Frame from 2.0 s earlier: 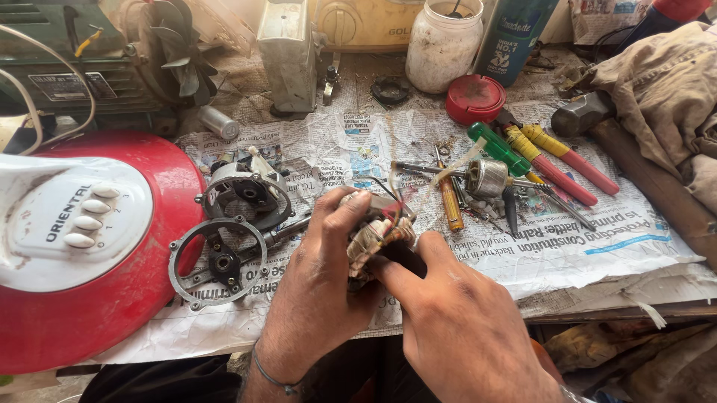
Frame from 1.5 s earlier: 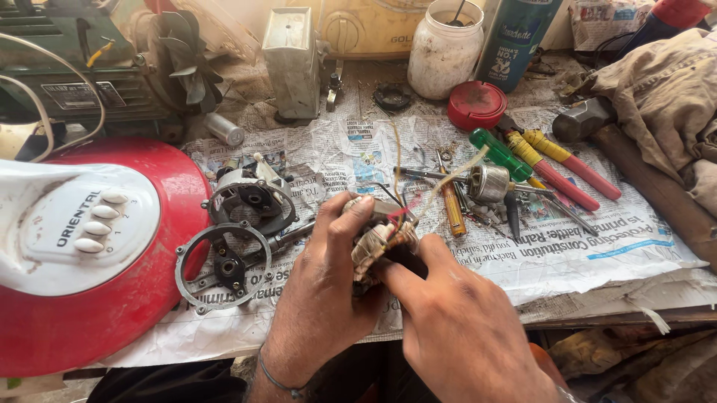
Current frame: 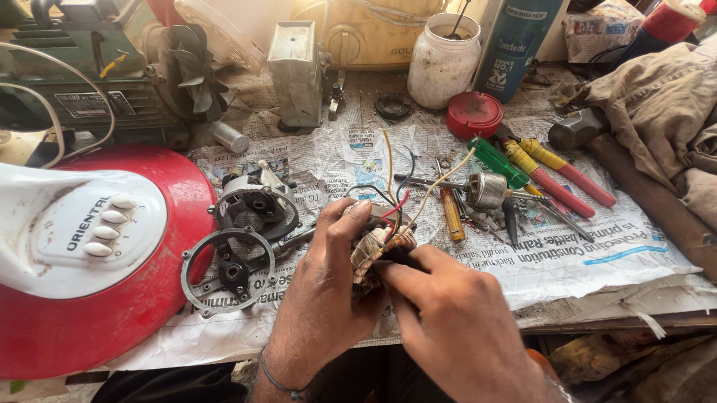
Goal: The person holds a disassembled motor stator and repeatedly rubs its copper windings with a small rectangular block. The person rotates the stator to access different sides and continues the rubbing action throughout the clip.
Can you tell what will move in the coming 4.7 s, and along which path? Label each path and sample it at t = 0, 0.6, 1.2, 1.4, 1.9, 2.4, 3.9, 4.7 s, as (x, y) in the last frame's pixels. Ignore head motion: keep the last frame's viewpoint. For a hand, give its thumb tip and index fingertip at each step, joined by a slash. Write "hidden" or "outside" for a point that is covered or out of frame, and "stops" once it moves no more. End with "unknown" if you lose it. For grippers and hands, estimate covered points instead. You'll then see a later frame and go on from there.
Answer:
motor stator with copper windings and wires: (378, 244) (381, 243) (408, 229) (407, 228) (401, 232) (405, 232) (392, 249) (394, 246)
dark folded sandpaper piece: (399, 260) (406, 276) (423, 249) (420, 249) (415, 250) (430, 253) (502, 234) (529, 192)
left hand: (383, 289)/(362, 205) (393, 283)/(364, 202) (421, 273)/(398, 178) (418, 275)/(396, 180) (411, 283)/(389, 187) (414, 281)/(398, 190) (412, 281)/(381, 196) (411, 278)/(378, 194)
right hand: (400, 295)/(386, 270) (412, 292)/(401, 256) (434, 267)/(428, 242) (426, 259)/(419, 237) (414, 262)/(409, 240) (431, 272)/(424, 253) (532, 259)/(506, 230) (557, 176)/(501, 161)

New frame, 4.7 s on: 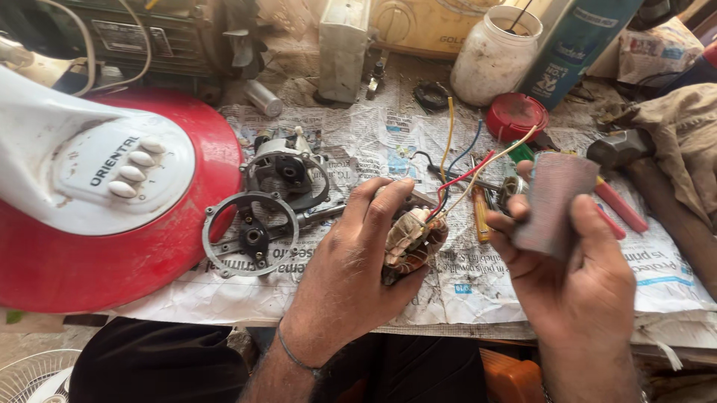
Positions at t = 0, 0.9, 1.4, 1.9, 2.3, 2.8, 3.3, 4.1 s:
motor stator with copper windings and wires: (411, 236) (403, 239) (401, 240) stops
dark folded sandpaper piece: (555, 205) (506, 223) (503, 232) (507, 258) (489, 303) (499, 278) (497, 236) (477, 259)
left hand: (422, 271)/(406, 180) (416, 274)/(397, 180) (415, 269)/(392, 180) (412, 270)/(391, 180) (411, 269)/(391, 181) (408, 271)/(389, 183) stops
right hand: (588, 192)/(530, 169) (512, 231)/(511, 180) (503, 241)/(515, 196) (523, 304)/(562, 282) (487, 396)/(485, 377) (512, 294)/(559, 288) (509, 248)/(508, 208) (500, 231)/(468, 216)

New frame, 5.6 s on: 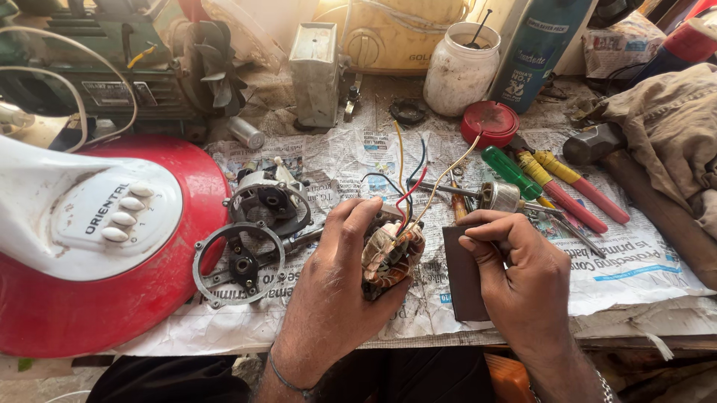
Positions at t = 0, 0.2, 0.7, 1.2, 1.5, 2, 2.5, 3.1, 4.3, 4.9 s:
dark folded sandpaper piece: (468, 273) (472, 273) (469, 267) (481, 257) (494, 253) (474, 303) (465, 305) (433, 288) (423, 282) (420, 274)
left hand: (405, 282)/(374, 199) (404, 284)/(374, 198) (404, 284)/(375, 198) (404, 285)/(373, 200) (408, 282)/(375, 196) (413, 280)/(383, 194) (416, 297)/(390, 207) (413, 300)/(384, 205) (398, 301)/(379, 214) (401, 294)/(383, 209)
right hand: (465, 236)/(476, 235) (462, 238)/(490, 226) (453, 272)/(463, 220) (476, 258)/(489, 241) (494, 263)/(497, 236) (481, 339)/(458, 291) (467, 334)/(448, 293) (425, 305)/(424, 270) (403, 322)/(397, 278) (406, 301)/(410, 288)

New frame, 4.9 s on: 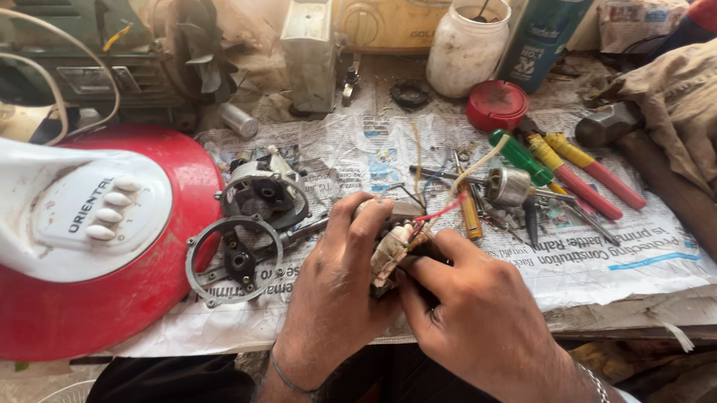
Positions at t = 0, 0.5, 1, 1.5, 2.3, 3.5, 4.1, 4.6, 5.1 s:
left hand: (404, 285)/(383, 199) (400, 288)/(386, 201) (405, 292)/(389, 205) (403, 295)/(389, 206) (405, 287)/(393, 204) (408, 287)/(386, 186) (395, 284)/(389, 197) (396, 285)/(392, 200) (388, 287)/(380, 197)
right hand: (409, 293)/(413, 279) (411, 302)/(403, 272) (405, 301)/(399, 276) (401, 300)/(401, 279) (402, 300)/(404, 280) (416, 287)/(415, 251) (396, 300)/(405, 276) (411, 304)/(403, 272) (398, 300)/(390, 273)

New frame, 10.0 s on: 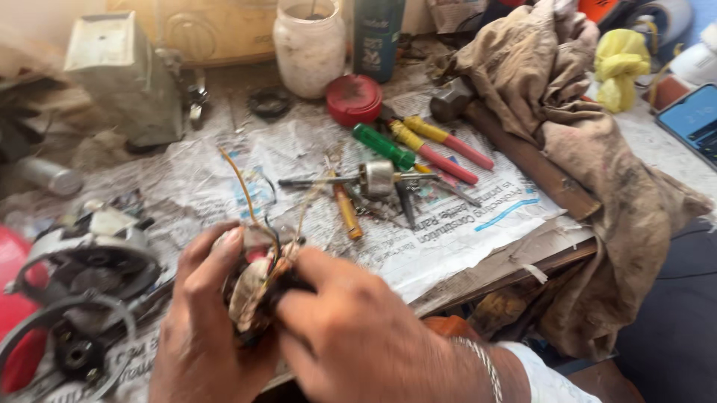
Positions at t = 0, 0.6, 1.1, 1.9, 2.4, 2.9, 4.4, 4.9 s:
motor stator with copper windings and wires: (258, 285) (252, 287) (280, 279) (287, 271) (293, 257) (302, 241) (282, 246) (277, 246)
dark folded sandpaper piece: (286, 291) (283, 282) (308, 290) (325, 294) (431, 187) (404, 217) stops
left hand: (294, 316)/(233, 235) (279, 312)/(223, 232) (302, 311)/(253, 229) (311, 308)/(256, 225) (322, 280)/(257, 210) (331, 266)/(269, 198) (312, 267)/(242, 200) (308, 269)/(238, 200)
right hand: (287, 334)/(283, 314) (282, 333)/(285, 316) (298, 330)/(296, 309) (336, 323)/(329, 290) (450, 190)/(469, 155) (470, 119)/(490, 89) (475, 82)/(505, 42) (472, 78)/(504, 36)

